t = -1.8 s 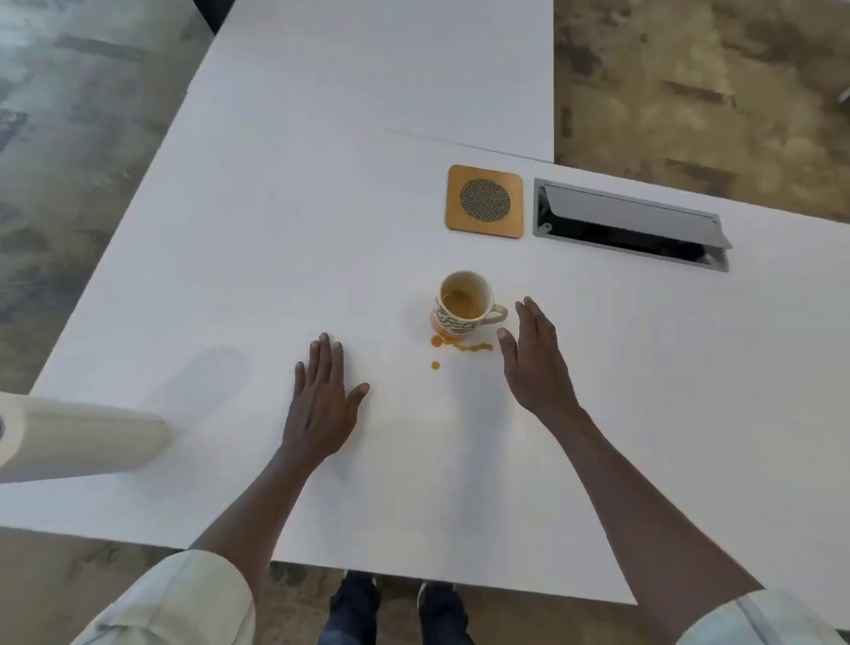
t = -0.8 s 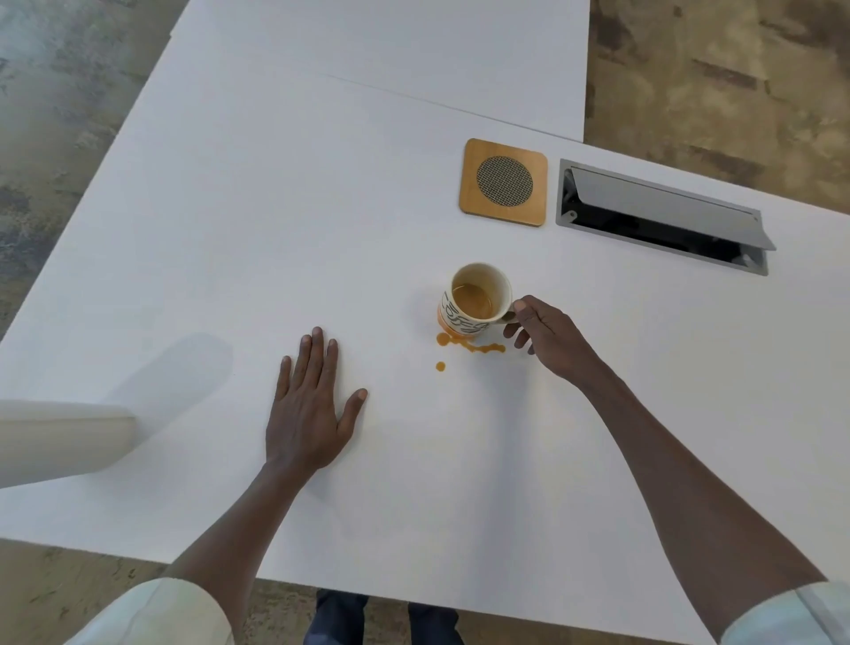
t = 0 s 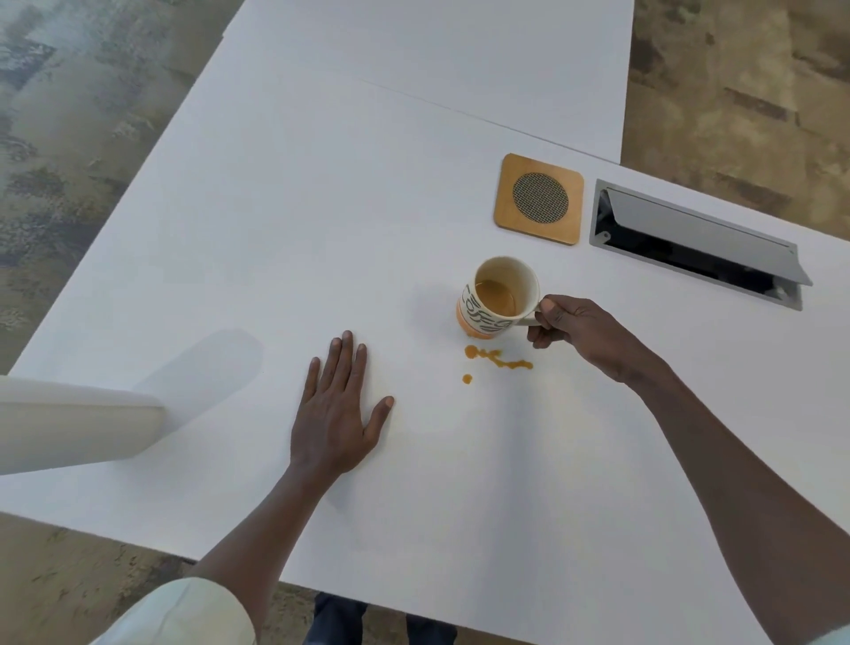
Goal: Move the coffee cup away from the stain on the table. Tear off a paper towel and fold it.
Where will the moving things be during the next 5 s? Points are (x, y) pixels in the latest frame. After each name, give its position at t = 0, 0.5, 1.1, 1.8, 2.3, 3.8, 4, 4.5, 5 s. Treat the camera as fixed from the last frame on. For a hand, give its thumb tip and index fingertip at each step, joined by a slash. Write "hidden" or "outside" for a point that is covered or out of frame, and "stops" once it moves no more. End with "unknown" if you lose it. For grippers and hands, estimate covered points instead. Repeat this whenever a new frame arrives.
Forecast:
cream patterned coffee mug: (498, 297) (375, 210) (310, 211) (300, 220) stops
white paper towel roll: (72, 424) (72, 424) (72, 424) (72, 424) (72, 424) (76, 400) (74, 402) (60, 414) (45, 418)
white paper towel sheet: hidden hidden hidden hidden hidden hidden hidden (89, 413) (123, 414)
left hand: (383, 396)/(355, 346) (384, 396)/(355, 346) (383, 394)/(357, 346) (384, 395)/(357, 347) (362, 388)/(343, 350) (47, 447)/outside (31, 461)/(24, 342) (60, 404)/outside (50, 464)/outside
right hand: (541, 304)/(534, 333) (428, 214)/(435, 249) (354, 215)/(354, 242) (356, 217)/(368, 227) (372, 271)/(375, 263) (33, 428)/(19, 384) (43, 411)/(19, 363) (80, 360)/(70, 362) (176, 356)/(162, 352)

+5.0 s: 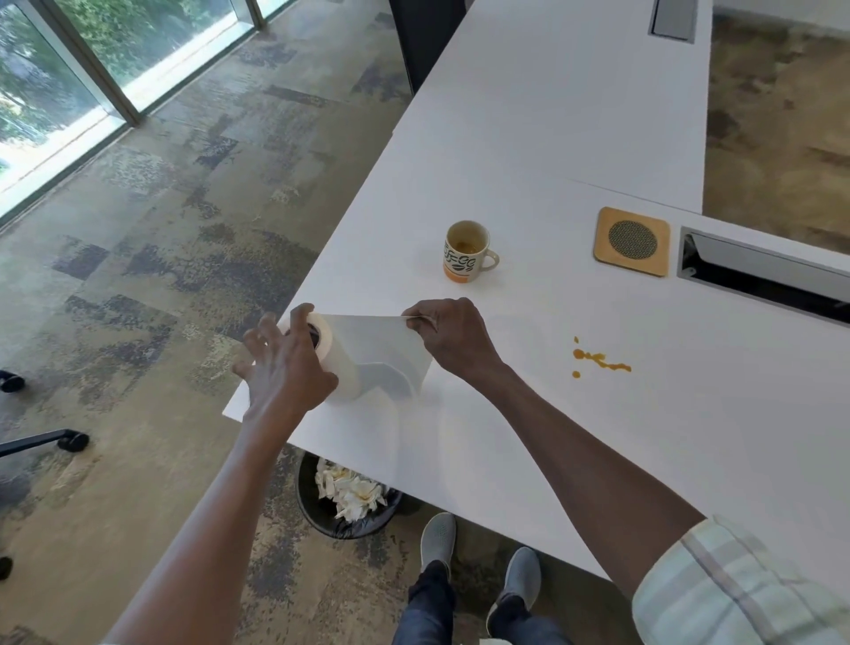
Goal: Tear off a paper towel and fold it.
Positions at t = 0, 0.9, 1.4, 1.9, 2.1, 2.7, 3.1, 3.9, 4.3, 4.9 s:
white paper towel roll: (328, 356) (311, 360) (308, 358) (291, 357) (297, 354) (321, 350) stops
white paper towel sheet: (382, 352) (387, 359) (389, 358) (406, 346) (426, 345) (477, 330) (497, 307) (557, 295) (612, 324) (659, 361)
left hand: (334, 382)/(304, 310) (303, 371)/(293, 316) (311, 368)/(291, 310) (282, 356)/(269, 310) (291, 354)/(275, 307) (321, 372)/(335, 312) (353, 359)/(336, 290) (507, 303)/(504, 297) (544, 302)/(547, 305) (546, 324)/(588, 324)
right hand: (416, 320)/(405, 318) (437, 339)/(429, 341) (441, 334)/(432, 336) (464, 350)/(460, 351) (489, 356)/(486, 358) (544, 336)/(538, 334) (566, 327)/(563, 323) (639, 341)/(633, 333) (681, 333)/(676, 323) (749, 356)/(743, 351)

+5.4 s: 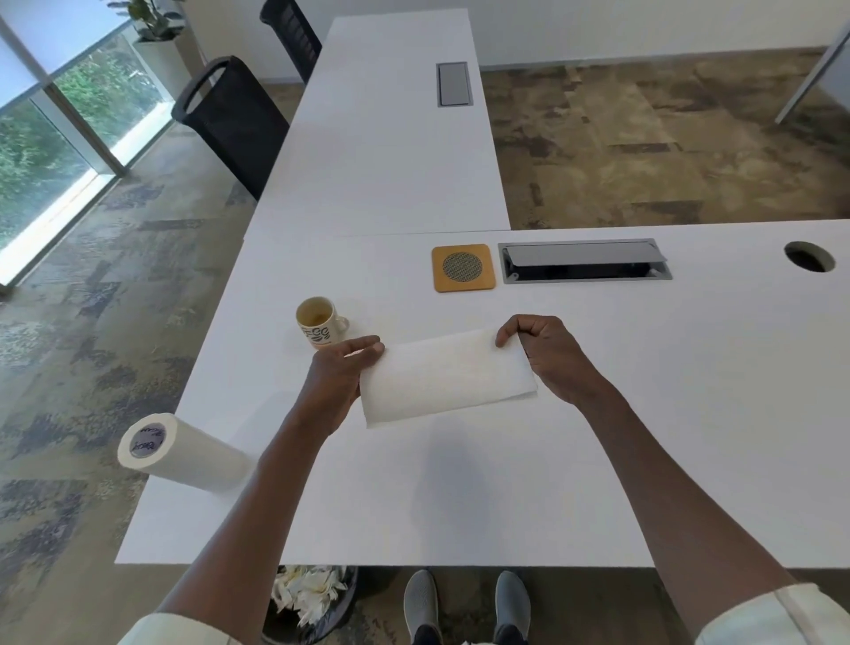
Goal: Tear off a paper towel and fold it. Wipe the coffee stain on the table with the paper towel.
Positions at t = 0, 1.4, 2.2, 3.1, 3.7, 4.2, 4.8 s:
white paper towel sheet: (446, 376) (458, 396) (457, 381) (459, 374) (445, 373) (478, 368) (473, 397)
left hand: (379, 347)/(382, 344) (418, 397)/(410, 406) (405, 380)/(393, 375) (365, 399)/(331, 394) stops
right hand: (521, 343)/(498, 347) (506, 392)/(496, 383) (453, 385)/(478, 361) (454, 380)/(460, 356) (417, 390)/(426, 368) (463, 384)/(462, 363) (463, 432)/(455, 400)

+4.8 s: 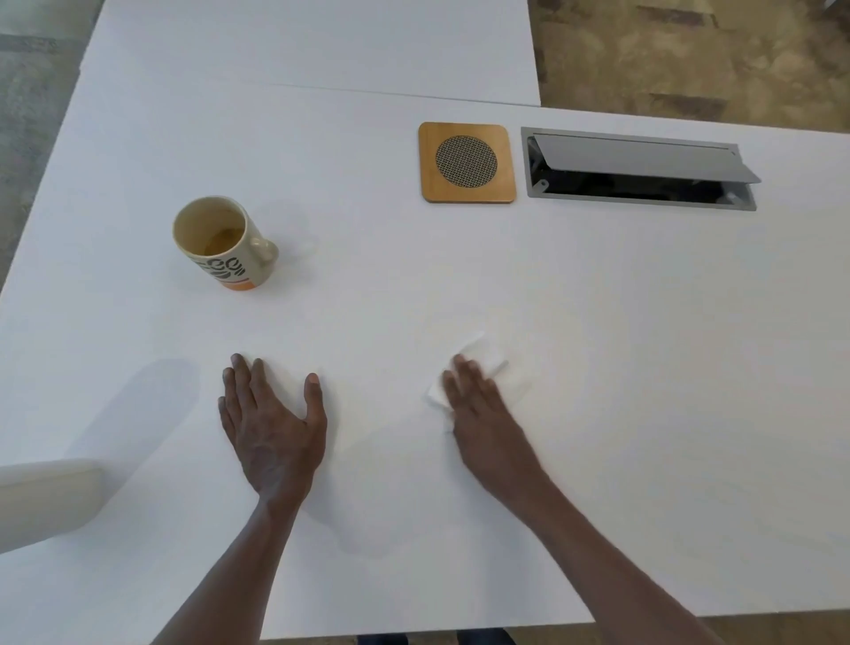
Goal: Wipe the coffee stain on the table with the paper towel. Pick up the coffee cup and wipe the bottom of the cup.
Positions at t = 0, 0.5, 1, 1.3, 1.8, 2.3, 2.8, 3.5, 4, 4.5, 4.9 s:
cream patterned coffee mug: (223, 243) (223, 243) (223, 243) (223, 243) (223, 243) (223, 243) (223, 243) (223, 243) (223, 243) (221, 243) (193, 226)
white paper towel sheet: (475, 376) (402, 350) (463, 310) (388, 384) (460, 310) (438, 386) (379, 387) (378, 382) (435, 386) (448, 378) (432, 354)
left hand: (305, 379)/(249, 364) (302, 379)/(250, 365) (301, 379)/(251, 365) (291, 385)/(250, 366) (294, 384)/(250, 365) (292, 386)/(251, 366) (293, 386)/(252, 366) (290, 384)/(255, 365) (288, 243)/(275, 249) (265, 243)/(287, 240) (222, 265)/(234, 261)
right hand: (459, 427)/(448, 379) (387, 387)/(377, 344) (448, 334)/(442, 295) (381, 426)/(359, 384) (437, 338)/(432, 295) (442, 419)/(418, 384) (371, 423)/(357, 382) (373, 417)/(355, 378) (447, 381)/(428, 365) (471, 373)/(455, 356) (455, 346)/(438, 330)

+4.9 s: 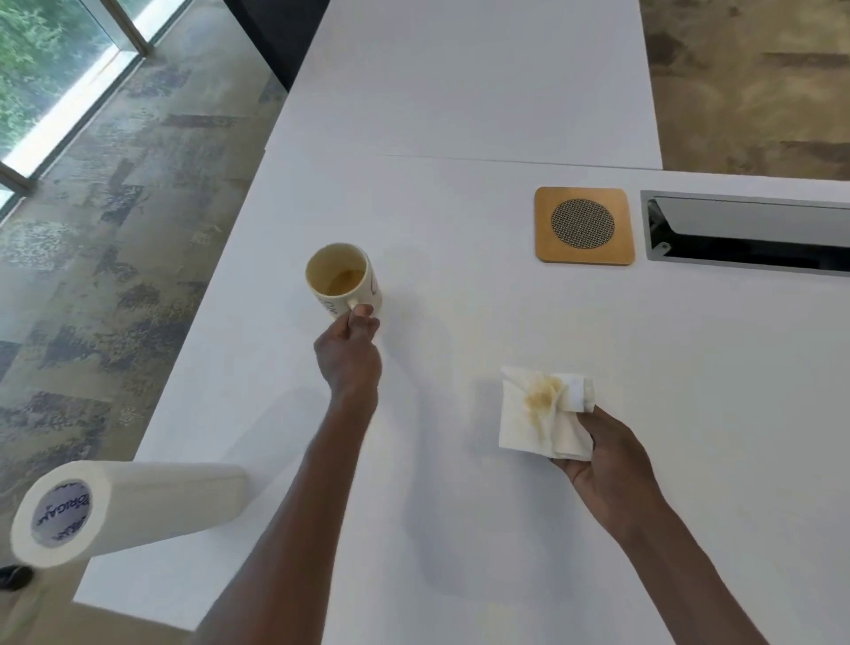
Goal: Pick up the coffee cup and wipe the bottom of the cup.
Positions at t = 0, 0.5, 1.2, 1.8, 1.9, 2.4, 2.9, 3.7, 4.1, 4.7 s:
cream patterned coffee mug: (344, 279) (275, 240) (256, 253) (256, 255) (259, 252) (269, 240) (285, 245) (306, 257) (346, 266) (336, 271)
white paper towel sheet: (545, 414) (408, 310) (375, 321) (368, 316) (366, 293) (366, 296) (355, 343) (427, 355) (401, 313) (350, 360)
left hand: (363, 313)/(376, 312) (271, 274)/(289, 283) (246, 292)/(266, 299) (244, 291)/(262, 303) (247, 288)/(266, 300) (258, 275)/(276, 288) (274, 280)/(291, 293) (292, 297)/(316, 311) (321, 308)/(349, 331) (310, 325)/(339, 345)
right hand: (569, 409)/(553, 391) (431, 299)/(412, 284) (402, 335)/(392, 308) (383, 348)/(374, 315) (371, 322)/(371, 290) (362, 332)/(367, 295) (389, 362)/(361, 336) (437, 353)/(429, 335) (390, 330)/(393, 294) (339, 337)/(332, 304)

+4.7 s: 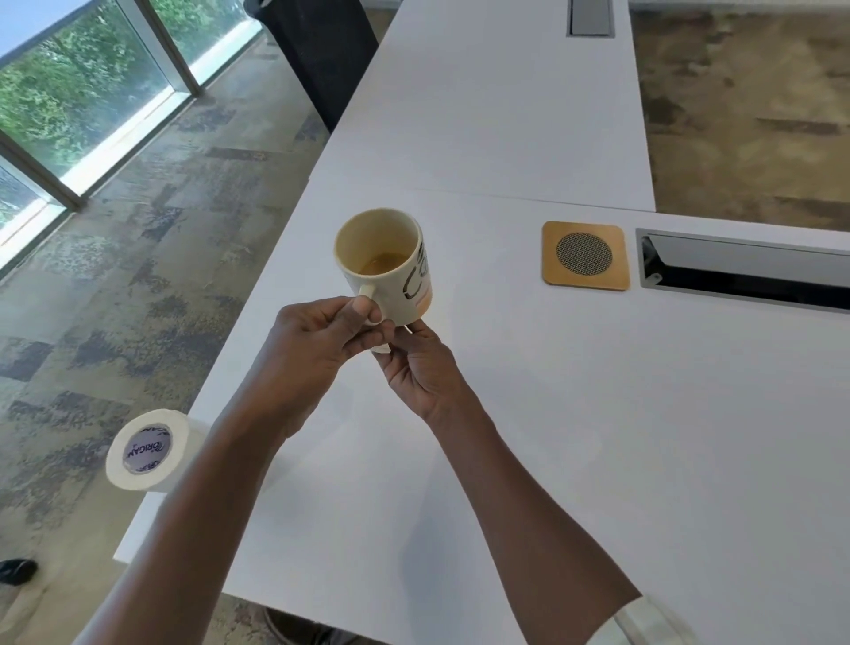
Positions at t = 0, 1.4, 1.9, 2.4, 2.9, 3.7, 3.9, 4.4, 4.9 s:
cream patterned coffee mug: (385, 266) (387, 287) (362, 295) (348, 283) (358, 291) (356, 289) (351, 291) (337, 311) (337, 312)
white paper towel sheet: (385, 344) hidden hidden (350, 361) (375, 360) (371, 359) (388, 345) (438, 358) (465, 378)
left hand: (368, 300)/(387, 319) (367, 329)/(385, 342) (340, 331)/(358, 346) (322, 319)/(341, 331) (343, 323)/(359, 332) (341, 320)/(357, 326) (337, 323)/(351, 329) (332, 340)/(344, 343) (339, 339)/(349, 339)
right hand: (378, 325)/(375, 297) (398, 313)/(393, 288) (369, 322)/(365, 298) (337, 348)/(327, 311) (374, 365)/(360, 341) (366, 347)/(358, 326) (388, 347)/(377, 323) (437, 376)/(431, 353) (465, 398)/(457, 374)

